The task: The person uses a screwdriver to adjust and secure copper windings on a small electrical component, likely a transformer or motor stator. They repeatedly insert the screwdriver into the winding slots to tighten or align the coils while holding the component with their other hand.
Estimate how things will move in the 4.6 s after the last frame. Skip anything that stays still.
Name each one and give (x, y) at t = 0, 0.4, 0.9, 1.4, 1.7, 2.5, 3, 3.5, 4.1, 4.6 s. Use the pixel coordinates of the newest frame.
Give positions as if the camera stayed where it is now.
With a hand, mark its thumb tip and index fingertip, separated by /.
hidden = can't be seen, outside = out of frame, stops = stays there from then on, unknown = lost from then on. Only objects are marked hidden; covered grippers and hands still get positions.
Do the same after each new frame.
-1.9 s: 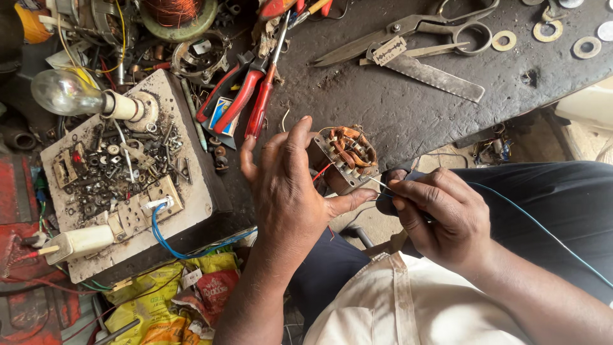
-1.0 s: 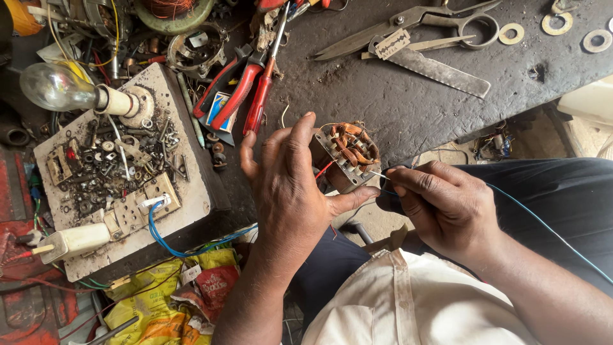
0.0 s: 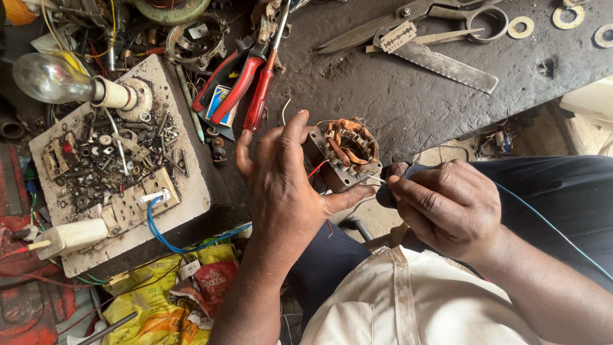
small orange-handled screwdriver: (380, 180) (379, 175) (376, 173) (378, 172) (377, 171) (389, 167) (387, 178) (381, 177) stops
right hand: (395, 191)/(392, 178) (395, 193)/(390, 174) (398, 194)/(387, 170) (401, 179)/(388, 166) (400, 175)/(388, 171) (414, 166)/(401, 157) (403, 188)/(400, 175) (393, 186)/(388, 172) (400, 183)/(397, 171) (394, 182)/(392, 171)

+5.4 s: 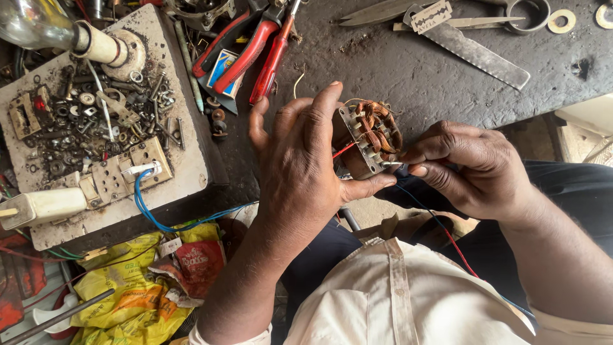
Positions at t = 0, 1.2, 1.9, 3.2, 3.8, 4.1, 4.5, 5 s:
small orange-handled screwdriver: (395, 164) (404, 161) (403, 162) (390, 165) (433, 153) (393, 157) (381, 146) (378, 136)
left hand: (394, 186)/(333, 82) (391, 171)/(328, 79) (392, 172)/(331, 79) (388, 175)/(332, 76) (387, 177)/(327, 73) (377, 162)/(323, 65) (349, 111)/(329, 51) (361, 103)/(322, 42)
right hand: (414, 171)/(412, 161) (409, 169)/(412, 161) (406, 170)/(408, 160) (393, 167)/(396, 155) (430, 157)/(441, 144) (399, 152)/(390, 130) (385, 151)/(375, 129) (385, 142)/(373, 127)

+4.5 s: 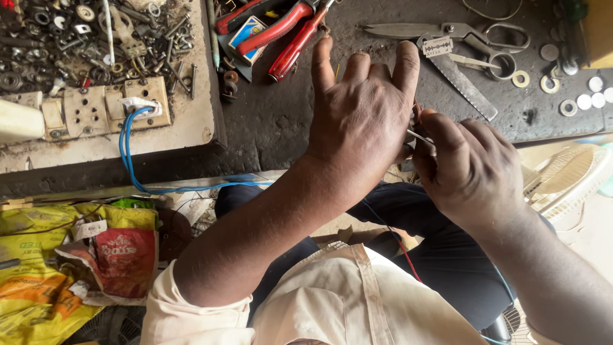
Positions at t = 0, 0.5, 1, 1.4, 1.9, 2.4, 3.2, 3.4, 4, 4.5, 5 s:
motor stator with copper windings: (413, 123) (406, 125) (410, 118) (398, 113) (400, 112) (406, 108) (402, 110) (400, 108) (388, 105) stops
small orange-handled screwdriver: (421, 138) (416, 131) (422, 123) (477, 124) (432, 146) (404, 142) (420, 136) (430, 135) (460, 132) (453, 123) (448, 123)
left hand: (395, 102)/(403, 39) (403, 99)/(400, 30) (389, 95)/(401, 27) (391, 155)/(380, 37) (393, 134)/(387, 32) (390, 85)/(397, 24) (394, 138)/(390, 25) (386, 110)/(388, 27) (391, 154)/(376, 34) (392, 153)/(382, 43) (392, 156)/(384, 46)
right hand: (415, 146)/(431, 117) (414, 140)/(421, 118) (412, 132)/(435, 118) (448, 123)/(482, 118) (423, 140)/(439, 112) (416, 134)/(414, 117) (406, 131)/(429, 126) (412, 131)/(436, 125) (421, 138)/(455, 113) (416, 127)/(440, 101) (417, 125)/(436, 109)

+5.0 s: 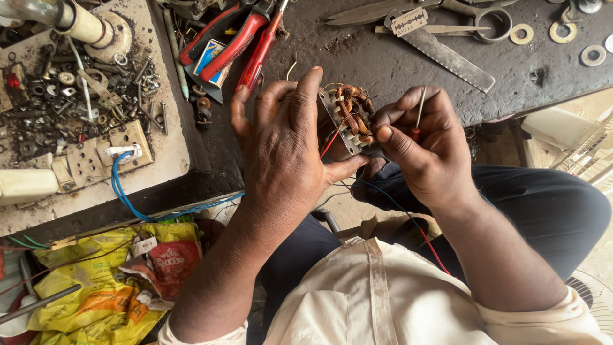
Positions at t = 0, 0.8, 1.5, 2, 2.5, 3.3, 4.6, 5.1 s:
motor stator with copper windings: (346, 121) (338, 134) (350, 125) (350, 128) (359, 123) (362, 120) (359, 111) (364, 115)
small orange-handled screwdriver: (418, 123) (434, 168) (421, 178) (414, 177) (405, 188) (380, 149) (376, 146) (381, 163)
left hand: (363, 166)/(315, 68) (356, 164)/(302, 100) (370, 156)/(307, 105) (367, 166)/(311, 103) (352, 161)/(363, 143) (357, 150)/(359, 139) (363, 135)/(358, 127) (361, 135)/(363, 126)
right hand: (384, 131)/(403, 109) (407, 175)/(404, 164) (388, 189)/(393, 182) (392, 193)/(404, 180) (391, 208)/(397, 188) (359, 180)/(375, 134) (344, 166)/(392, 104) (394, 193)/(401, 165)

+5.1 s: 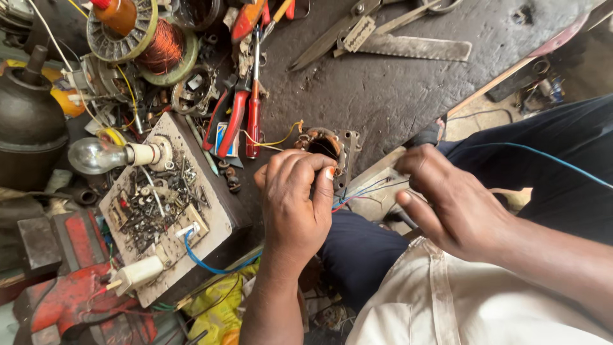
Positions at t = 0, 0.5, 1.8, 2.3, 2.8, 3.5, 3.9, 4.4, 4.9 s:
motor stator with copper windings: (327, 153) (319, 153) (322, 163) (319, 170) (310, 171) (310, 169) (310, 173) stops
small orange-handled screwdriver: (371, 179) (384, 191) hidden hidden (410, 198) (401, 204) (386, 183) (372, 181) (370, 179)
left hand: (331, 170)/(330, 163) (328, 174)/(326, 163) (334, 199)/(316, 177) (326, 205)/(311, 185) (323, 203)/(301, 183) (331, 211)/(305, 189) (326, 207)/(301, 184) stops
right hand: (400, 200)/(396, 172) (406, 204)/(390, 186) (397, 202)/(383, 163) (392, 216)/(387, 200) (409, 215)/(404, 190) (390, 217)/(392, 205) (375, 196)/(370, 179) (360, 197)/(356, 180) (357, 196)/(356, 183)

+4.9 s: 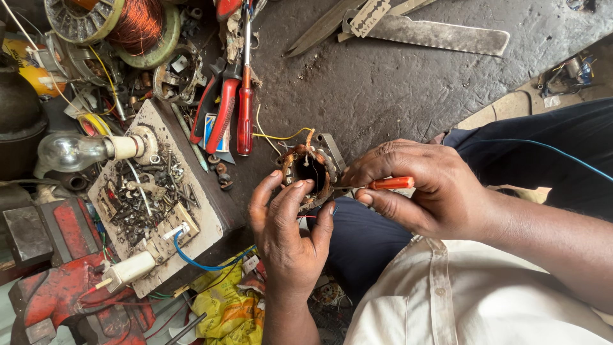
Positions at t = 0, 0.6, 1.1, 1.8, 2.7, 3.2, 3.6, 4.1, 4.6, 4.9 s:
motor stator with copper windings: (310, 173) (311, 175) (309, 174) (311, 193) (313, 163) (313, 163) (313, 163) (333, 165) (316, 184) (312, 193)
small orange-handled screwdriver: (377, 184) (376, 185) (365, 190) (307, 181) (301, 223) (274, 215) (295, 188) (325, 140) (290, 203) (289, 217)
double-edged razor blade: (370, 15) (370, 15) (370, 15) (370, 15) (370, 15) (364, 9) (403, 83) (447, 167) (399, 227) (369, 213)
left hand: (330, 204)/(303, 181) (332, 205)/(305, 183) (332, 204)/(305, 183) (335, 203)/(300, 175) (326, 212)/(302, 195) (282, 201)/(276, 187) (342, 213)/(298, 152) (331, 202)/(330, 105) (349, 184)/(276, 167) (350, 182)/(272, 193)
right hand: (363, 202)/(362, 188) (358, 203)/(361, 188) (356, 208)/(347, 186) (331, 200)/(322, 171) (340, 211)/(276, 165) (380, 16)/outside (383, 7)/outside (468, 186)/(452, 145) (426, 238)/(422, 228) (387, 225)/(387, 222)

